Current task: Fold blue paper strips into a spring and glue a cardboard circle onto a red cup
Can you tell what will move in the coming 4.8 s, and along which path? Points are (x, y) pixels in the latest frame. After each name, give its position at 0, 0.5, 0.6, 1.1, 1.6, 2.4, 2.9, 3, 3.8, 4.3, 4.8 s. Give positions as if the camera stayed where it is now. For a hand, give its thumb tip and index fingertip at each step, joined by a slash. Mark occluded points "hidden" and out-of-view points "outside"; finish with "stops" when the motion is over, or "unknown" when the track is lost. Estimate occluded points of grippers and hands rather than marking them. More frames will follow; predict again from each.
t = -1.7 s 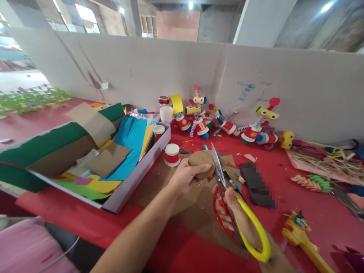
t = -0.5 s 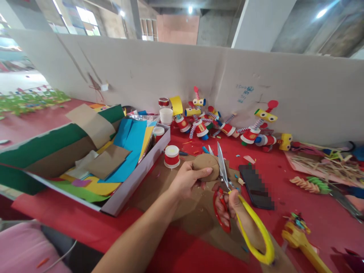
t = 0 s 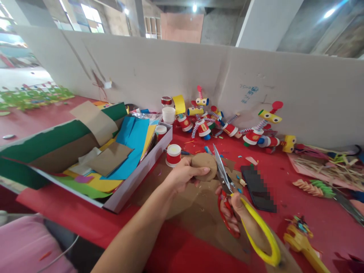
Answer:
scissors with red and yellow handles: (231, 194) (232, 196) (232, 196) (230, 196) (242, 186) (237, 182) (221, 186) (216, 187) (206, 188) (218, 177) (233, 149)
brown cardboard circle: (204, 166) (205, 169) (204, 169) (200, 168) (193, 159) (195, 156) (152, 139) (138, 134) (178, 143) (195, 152) (205, 160)
curved brown cardboard scrap: hidden hidden hidden hidden (201, 172) (204, 168) (172, 141) (160, 135) (127, 156) stops
left hand: (213, 170)/(210, 169) (214, 173)/(211, 171) (213, 173)/(210, 171) (207, 173)/(206, 170) (200, 162)/(198, 159) (201, 159)/(200, 156) (162, 136)/(157, 134) (145, 130)/(140, 131) (183, 146)/(181, 142) (198, 155)/(196, 153) (203, 165)/(205, 155)

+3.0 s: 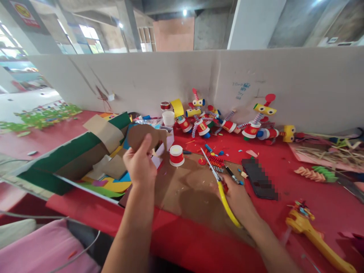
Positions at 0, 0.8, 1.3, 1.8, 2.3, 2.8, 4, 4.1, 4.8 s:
scissors with red and yellow handles: (218, 180) (209, 182) (219, 171) (232, 144) stops
brown cardboard circle: (143, 138) (178, 143) (194, 150) (205, 156) (212, 182) (212, 180) (214, 192) stops
curved brown cardboard scrap: (162, 137) (136, 160) stops
yellow hot glue gun: (303, 224) (303, 224) (303, 224) (303, 224) (303, 224) (305, 222) (263, 197) (255, 194) (237, 189)
left hand: (148, 134)/(144, 135) (183, 145)/(181, 142) (197, 152)/(196, 151) (203, 161)/(204, 152) (209, 179)/(212, 171) (208, 176)/(211, 170) (220, 218)/(220, 211) (227, 227)/(224, 211) (217, 211)/(217, 199)
right hand: (214, 184)/(216, 176) (214, 192)/(213, 179) (223, 181)/(224, 170) (233, 144)/(231, 141) (238, 135)/(236, 135) (329, 242)/(322, 226) (262, 206)/(258, 218) (256, 204)/(250, 213) (239, 195)/(245, 221)

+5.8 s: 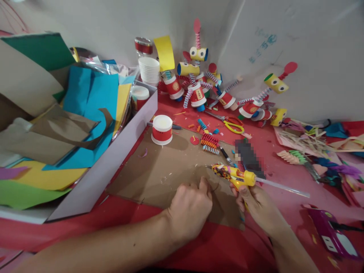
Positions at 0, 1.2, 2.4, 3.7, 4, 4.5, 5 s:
yellow hot glue gun: (237, 176) (240, 178) (246, 183) (252, 199) (252, 203) (252, 199) (253, 204)
left hand: (208, 199)/(208, 186) (208, 199)/(208, 186) (230, 242)/(220, 241) (233, 245)/(222, 244) (235, 249)/(222, 247) (232, 251)/(221, 251) (234, 257)/(224, 254)
right hand: (238, 185)/(235, 198) (241, 186)/(239, 198) (247, 191)/(246, 204) (252, 209)/(251, 223) (252, 216)/(257, 237) (252, 209)/(258, 232) (253, 217)/(261, 242)

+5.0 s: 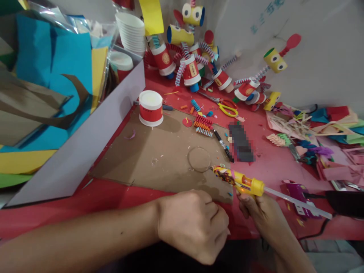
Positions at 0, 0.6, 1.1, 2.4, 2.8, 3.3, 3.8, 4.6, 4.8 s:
yellow hot glue gun: (242, 181) (238, 184) (235, 184) (227, 173) (226, 175) (234, 178) (242, 181) (225, 154) (225, 154)
left hand: (222, 227)/(213, 225) (222, 240)/(213, 238) (219, 223)/(208, 237) (218, 237)/(211, 230) (222, 236)/(210, 232) (220, 238)/(212, 234) (219, 236)/(211, 235) (218, 244)/(213, 247) (221, 237)/(213, 240)
right hand: (241, 193)/(245, 213) (236, 194)/(244, 215) (233, 194)/(242, 216) (227, 183)/(224, 193) (226, 185)/(232, 204) (232, 189)/(243, 210) (242, 190)/(243, 206) (224, 164)/(227, 176) (222, 163)/(229, 181)

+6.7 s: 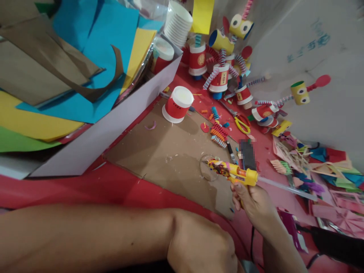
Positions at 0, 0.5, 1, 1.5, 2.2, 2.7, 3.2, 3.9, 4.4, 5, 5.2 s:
yellow hot glue gun: (236, 173) (238, 173) (237, 177) (237, 182) (239, 187) (242, 192) (244, 194) (260, 204) (247, 193) (260, 198) (275, 209)
left hand: (214, 252)/(209, 255) (217, 250)/(214, 256) (217, 259)/(210, 262) (217, 251)/(210, 251) (218, 250)/(209, 262) (218, 260)/(214, 265) (220, 260)/(214, 257) (263, 208)/(239, 194) (208, 100)/(187, 66) (187, 119)/(196, 108) (190, 114)/(201, 97)
right hand: (234, 182)/(237, 205) (234, 182)/(238, 207) (234, 185)/(237, 209) (235, 191)/(237, 210) (236, 197)/(245, 221) (239, 201)/(246, 227) (242, 203)/(247, 229) (247, 204)/(251, 231) (247, 202)/(249, 228) (260, 208)/(255, 229) (274, 215)/(259, 220)

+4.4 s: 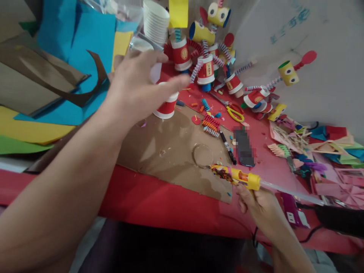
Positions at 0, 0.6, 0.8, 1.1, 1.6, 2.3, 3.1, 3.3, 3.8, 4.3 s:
yellow hot glue gun: (239, 177) (253, 180) (268, 188) (295, 202) (279, 203) (276, 201) (270, 185) (267, 177) (274, 184) (274, 184)
red and white paper cup: (166, 105) (168, 101) (168, 103) (177, 103) (216, 151) (217, 153) (216, 152) (217, 152) (215, 155) (207, 156)
left hand: (185, 91)/(163, 61) (172, 113)/(180, 101) (174, 107)/(183, 90) (190, 106)/(193, 88) (224, 158)/(237, 143) (225, 164)/(238, 148) (222, 162)/(237, 149) (221, 167)/(240, 146) (183, 89)/(185, 89) (186, 97)/(190, 103)
right hand: (238, 184)/(243, 208) (251, 188)/(249, 208) (265, 193)/(253, 200) (290, 204)/(273, 208) (272, 206)/(260, 208) (273, 204)/(261, 207) (269, 188)/(275, 187) (273, 185)/(275, 181) (214, 161)/(221, 133) (206, 158)/(203, 138)

